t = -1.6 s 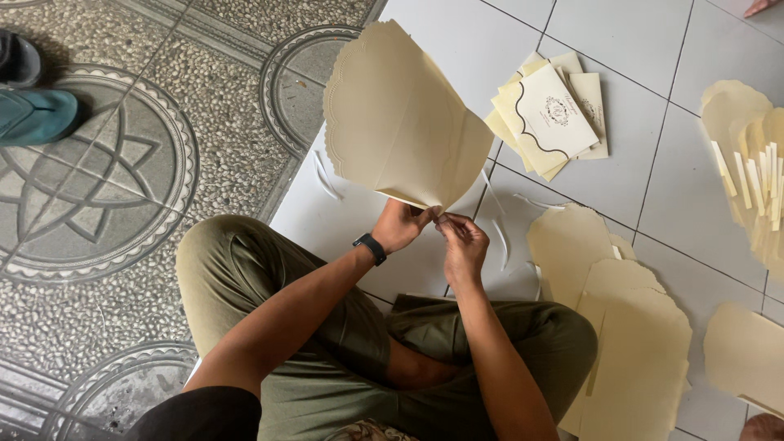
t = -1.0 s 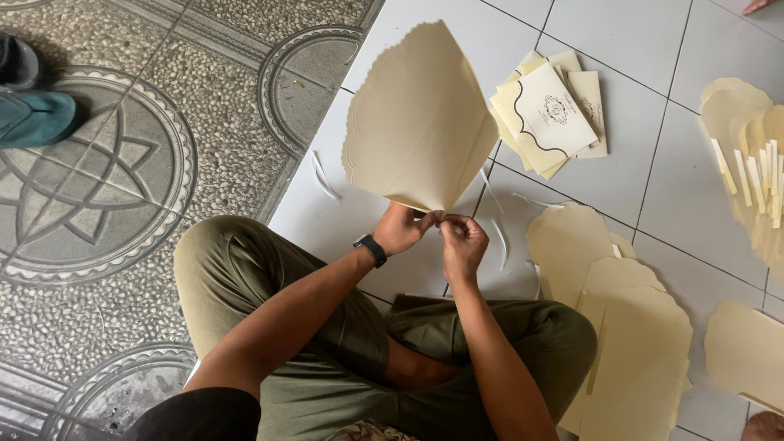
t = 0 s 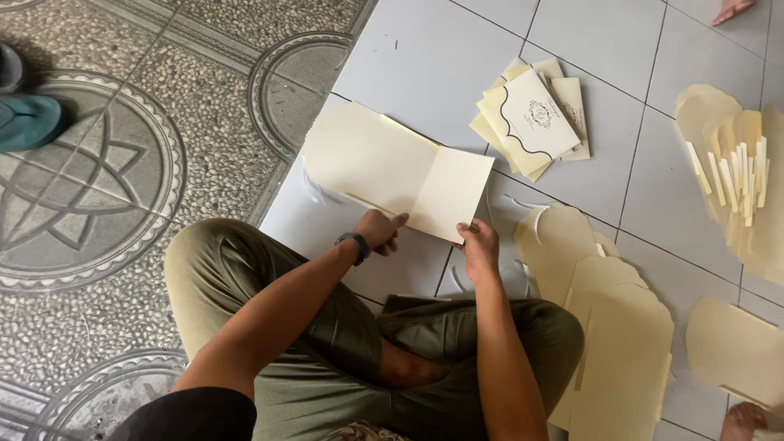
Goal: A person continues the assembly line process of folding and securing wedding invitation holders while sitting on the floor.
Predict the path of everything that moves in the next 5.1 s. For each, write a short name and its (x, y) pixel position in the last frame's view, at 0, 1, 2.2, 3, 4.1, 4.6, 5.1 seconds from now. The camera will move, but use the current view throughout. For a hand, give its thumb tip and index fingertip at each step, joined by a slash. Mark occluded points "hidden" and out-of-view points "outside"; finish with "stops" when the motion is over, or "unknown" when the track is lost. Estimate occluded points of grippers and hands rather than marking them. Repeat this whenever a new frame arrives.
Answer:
cream scalloped invitation holder: (398, 174) (375, 176) (379, 173) (379, 174) (379, 163) (377, 168) (407, 191)
left hand: (409, 214)/(397, 237) (412, 230)/(408, 196) (373, 225)/(382, 166) (394, 242)/(404, 225) (442, 180)/(448, 153) (393, 222)/(409, 191) (368, 235)/(398, 230)
right hand: (458, 223)/(462, 217) (421, 236)/(428, 214) (425, 242)/(407, 228) (429, 254)/(415, 237) (421, 250)/(413, 226) (421, 258)/(404, 228) (449, 231)/(462, 217)

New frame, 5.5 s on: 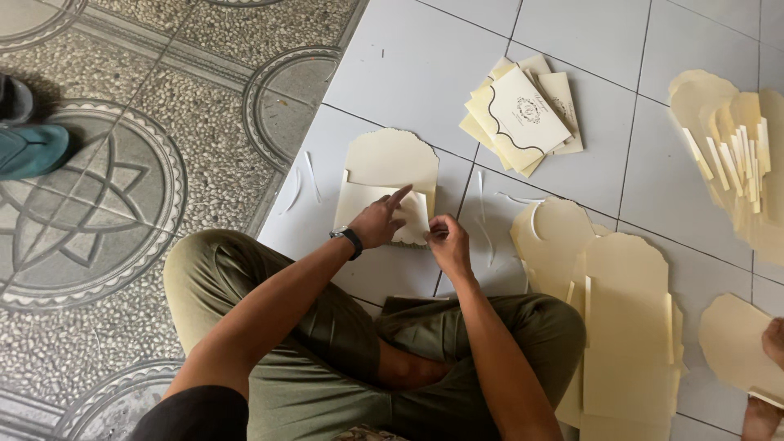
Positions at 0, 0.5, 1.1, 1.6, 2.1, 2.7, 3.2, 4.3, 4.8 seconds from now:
cream scalloped invitation holder: (388, 186) (382, 189) (381, 195) (371, 200) (370, 201) stops
thin white tape backing strip: hidden (409, 226) hidden hidden hidden hidden hidden hidden (436, 234)
left hand: (401, 219)/(408, 186) (403, 221)/(410, 210) (405, 226)/(405, 206) (405, 226)/(396, 199) (404, 227)/(393, 200) (398, 227)/(390, 198) (399, 228)/(388, 200) (398, 231)/(388, 203) (389, 222)/(379, 193)
right hand: (425, 235)/(429, 225) (414, 224)/(413, 221) (403, 231)/(405, 229) (402, 233)/(402, 230) (401, 237)/(401, 232) (404, 232)/(399, 230) (399, 236)/(396, 235) (400, 238)/(399, 233) (454, 224)/(449, 225)

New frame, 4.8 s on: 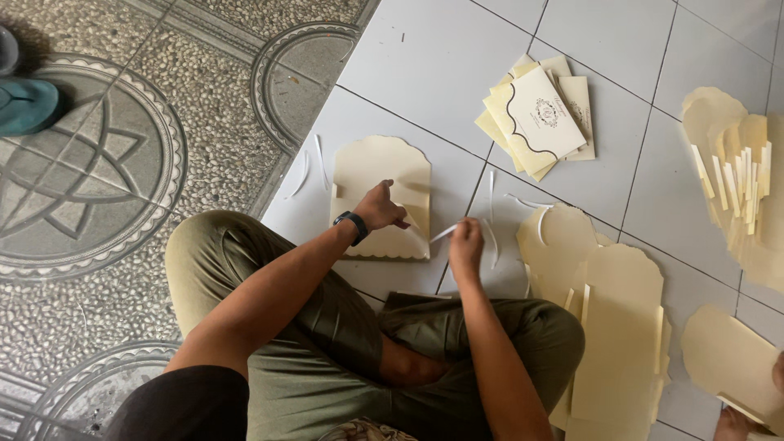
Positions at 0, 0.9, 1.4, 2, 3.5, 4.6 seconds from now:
thin white tape backing strip: (445, 232) (509, 227) (509, 227) (509, 227) hidden hidden
left hand: (401, 216)/(391, 185) (410, 207)/(393, 181) (376, 279)/(412, 227) (369, 296)/(423, 246) (369, 299)/(425, 250) (384, 279)/(426, 239)
right hand: (464, 223)/(458, 223) (449, 230)/(456, 213) (435, 228)/(444, 218) (436, 222)/(443, 218) (414, 195)/(420, 177) (437, 237)/(447, 226)

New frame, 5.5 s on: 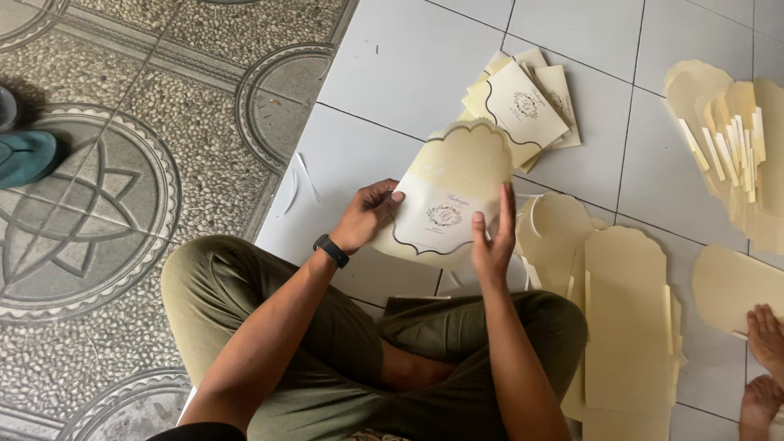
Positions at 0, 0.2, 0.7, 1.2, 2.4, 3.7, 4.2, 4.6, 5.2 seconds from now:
cream scalloped invitation holder: (450, 198) (433, 208) (417, 215) (406, 227) (404, 202) (521, 114) stops
cream scalloped invitation holder: (626, 328) (626, 328) (626, 328) (626, 328) (626, 328) (631, 345) (653, 307) (579, 130) (404, 164)
cream scalloped invitation holder: hidden hidden hidden hidden hidden hidden hidden (717, 65) (482, 152)
left hand: (404, 191)/(415, 193) (392, 196)/(386, 147) (389, 200)/(392, 181) (393, 197)/(387, 193) (342, 154)/(356, 166) (376, 185)/(374, 183) (379, 187)/(379, 183) (405, 191)/(409, 177) (356, 162)/(357, 154)
right hand: (479, 214)/(503, 186) (468, 216)/(491, 186) (448, 220)/(456, 206) (443, 233)/(450, 224) (448, 227)/(447, 226) (633, 356)/(677, 375) (721, 331)/(743, 340) (646, 182)/(665, 167) (458, 222)/(476, 194)

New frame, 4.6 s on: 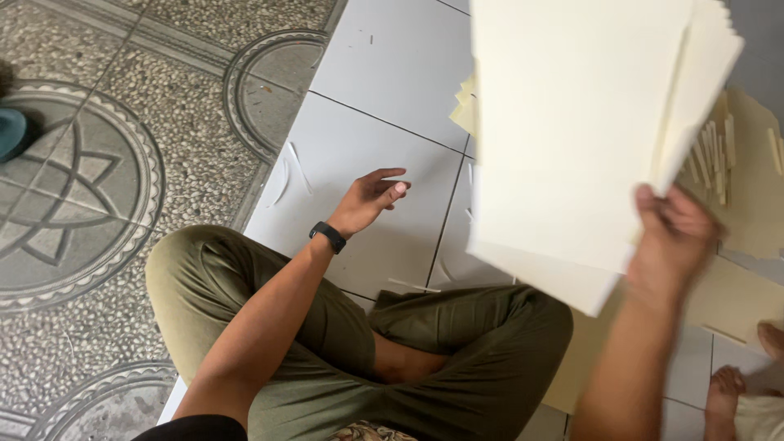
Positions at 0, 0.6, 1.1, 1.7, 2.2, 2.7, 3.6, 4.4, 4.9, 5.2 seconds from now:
cream scalloped invitation holder: (573, 135) (404, 161) (409, 123) (439, 155) (397, 188) stops
cream scalloped invitation holder: (708, 80) (482, 146) (616, 248) (587, 252) stops
left hand: (404, 187)/(407, 173) (352, 156)/(354, 149) (356, 158)/(353, 155) (390, 180)/(390, 172) (356, 198)/(349, 163) (408, 255)/(418, 233) (365, 213)/(348, 178) (359, 208)/(357, 181) (325, 202)/(325, 193) (344, 203)/(343, 197)
right hand: (636, 187)/(654, 174) (453, 220)/(470, 193) (651, 267)/(664, 257) (473, 211)/(479, 198) (430, 234)/(429, 214) (437, 240)/(429, 211) (426, 194)/(430, 166) (383, 155)/(365, 133) (413, 242)/(413, 210) (403, 242)/(408, 214)

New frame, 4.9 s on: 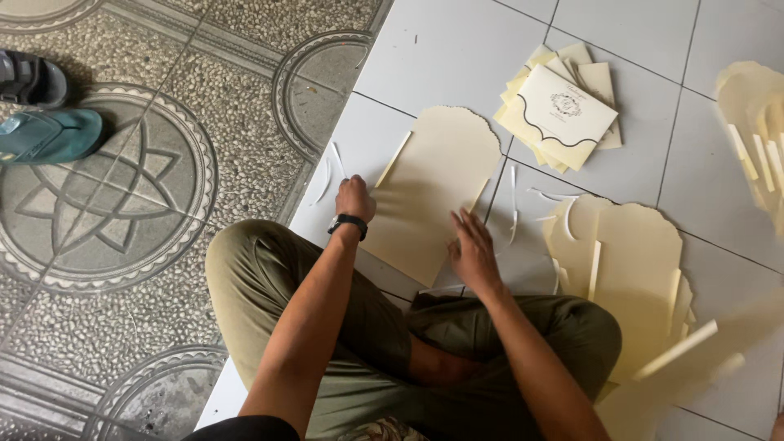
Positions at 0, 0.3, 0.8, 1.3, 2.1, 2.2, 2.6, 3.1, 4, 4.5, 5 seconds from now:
cream scalloped invitation holder: (429, 192) (428, 186) (429, 187) (438, 191) (454, 183) (461, 178) (420, 142) (428, 161) (424, 138) stops
left hand: (363, 201)/(363, 192) (382, 202)/(380, 196) (435, 275)/(424, 276) (388, 192)/(373, 177) (420, 187)/(413, 187) (430, 188)/(423, 180) (435, 202)/(436, 193) (448, 208)/(443, 195) (456, 215)/(450, 198) stops
right hand: (451, 244)/(451, 212) (439, 244)/(446, 215) (464, 223)/(478, 217) (480, 211)/(483, 209) (454, 215)/(463, 200) (427, 227)/(446, 204) (456, 218)/(452, 212) (456, 216)/(458, 211) (458, 219)/(460, 217) stops

